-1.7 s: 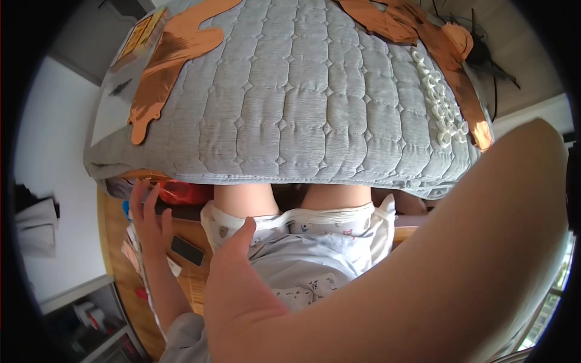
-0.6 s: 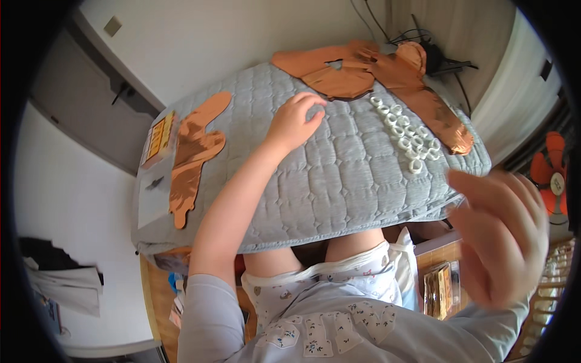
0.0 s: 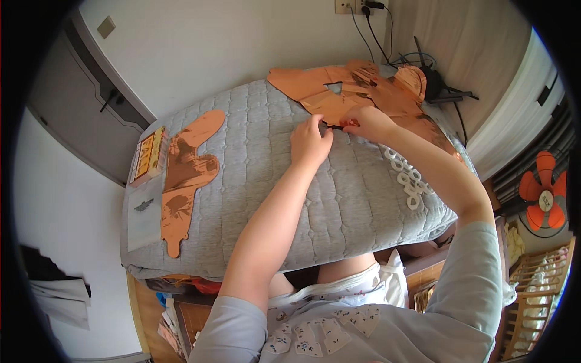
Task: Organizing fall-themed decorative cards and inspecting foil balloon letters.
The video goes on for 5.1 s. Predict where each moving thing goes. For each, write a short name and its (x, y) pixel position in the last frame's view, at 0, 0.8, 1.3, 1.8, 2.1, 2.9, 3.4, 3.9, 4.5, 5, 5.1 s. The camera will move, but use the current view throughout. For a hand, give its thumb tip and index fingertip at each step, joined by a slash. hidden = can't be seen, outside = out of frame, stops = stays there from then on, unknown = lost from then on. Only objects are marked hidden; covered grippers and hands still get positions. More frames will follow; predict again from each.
copper foil letter A balloon: (329, 96) (321, 86) (352, 38) outside (378, 67) (304, 232) (265, 200) (264, 198) (225, 205) stops
left hand: (329, 129)/(321, 117) (332, 136)/(324, 121) (339, 144)/(335, 128) (323, 124)/(305, 107) (355, 165)/(318, 89) (286, 233)/(290, 193) (238, 171)/(233, 158) (256, 215)/(251, 184) (213, 205)/(202, 179) (183, 249)/(161, 239) (187, 250)/(167, 241)
right hand: (348, 128)/(344, 121) (342, 99)/(344, 101) (366, 6)/(368, 10) outside (432, 196)/(440, 180) (315, 95)/(320, 79) (310, 204)/(309, 177) (313, 189)/(306, 155) (293, 220)/(292, 180) (182, 240)/(179, 232) (182, 241)/(182, 234)

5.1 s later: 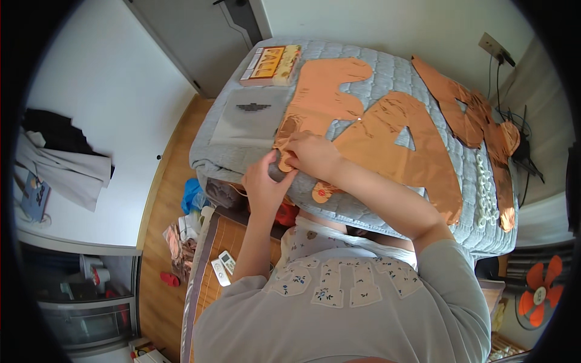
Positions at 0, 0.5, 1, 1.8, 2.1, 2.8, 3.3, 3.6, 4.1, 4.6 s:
copper foil letter F balloon: (318, 103) (320, 102) (320, 100) (381, 61) (418, 33) (410, 142) (410, 143) (413, 146) stops
left hand: (293, 171)/(275, 153) (293, 171)/(279, 157) (294, 171)/(282, 162) (295, 170)/(285, 161) (292, 171)/(281, 163) (286, 172)/(278, 159) (338, 189)/(341, 177) (350, 195)/(354, 186) (444, 262)/(457, 259) (470, 273)/(481, 270)
right hand: (292, 160)/(293, 153) (293, 162)/(293, 156) (296, 146)/(298, 144) (424, 51)/(425, 53) (473, 45)/(473, 42) (399, 214)/(408, 202) (389, 219)/(397, 202) (403, 220)/(408, 205) (498, 230)/(503, 223) (500, 225)/(502, 221)

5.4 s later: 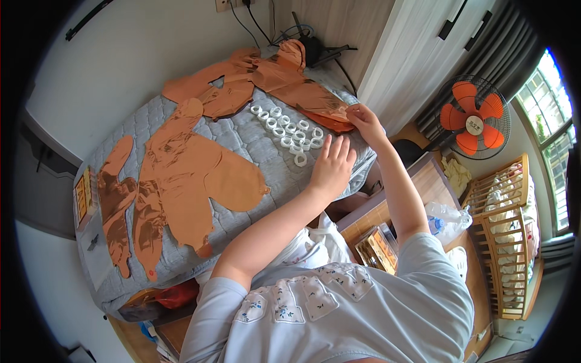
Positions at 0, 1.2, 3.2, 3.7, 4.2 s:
copper foil letter L balloon: (298, 91) (299, 91) outside (326, 2) (350, 14)
left hand: (348, 166)/(350, 149) (351, 166)/(352, 144) (352, 165)/(351, 140) (353, 166)/(352, 139) (299, 90)/(264, 61)
right hand: (346, 116)/(347, 112) (345, 126)/(344, 122) outside unknown

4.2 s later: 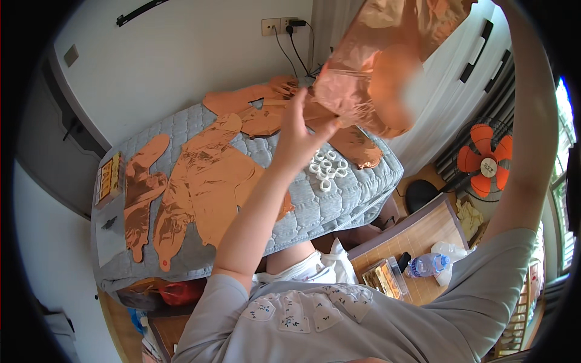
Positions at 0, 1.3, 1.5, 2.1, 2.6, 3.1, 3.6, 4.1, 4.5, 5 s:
copper foil letter L balloon: (381, 59) (319, 56) (311, 56) (261, 41) (229, 150) (222, 174) (214, 180) stops
left hand: (333, 124)/(306, 94) (264, 102)/(266, 100) (257, 102)/(259, 101) (223, 83)/(225, 84) (192, 132)/(192, 126) (192, 174)/(188, 164) (195, 175)/(192, 164) (206, 192)/(197, 168) (209, 196)/(201, 171) (202, 191)/(196, 166)

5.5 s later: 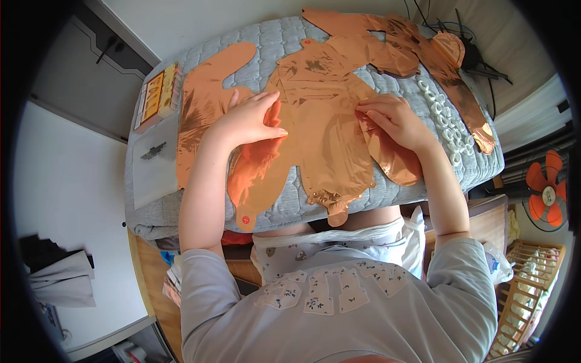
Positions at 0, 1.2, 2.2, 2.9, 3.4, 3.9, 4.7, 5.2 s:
left hand: (283, 133)/(272, 94) (303, 146)/(298, 88) (316, 136)/(306, 87) (319, 141)/(309, 92) stops
right hand: (373, 114)/(365, 109) (375, 116)/(366, 111) (375, 117)/(367, 108) (374, 117)/(365, 109) (368, 79)/(367, 68) (345, 44)/(354, 42) (318, 41)/(318, 31) (342, 68)/(337, 61)

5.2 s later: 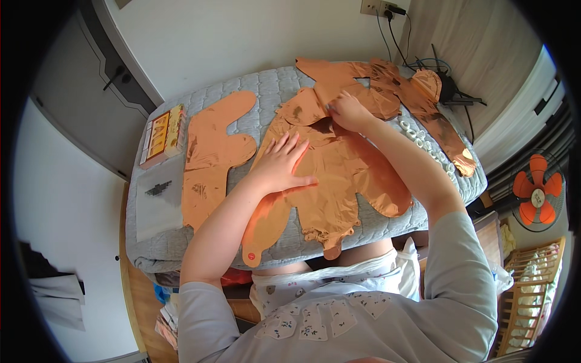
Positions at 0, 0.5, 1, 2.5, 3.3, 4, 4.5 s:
copper foil letter L balloon: (324, 163) (327, 163) (328, 165) (318, 166) (316, 167) (314, 172) (314, 172)
right hand: (333, 115)/(329, 109) (324, 117)/(317, 107) (351, 127)/(357, 114) (339, 152)/(338, 135) (324, 150)/(326, 126) (313, 152)/(320, 123) (311, 150)/(321, 122)

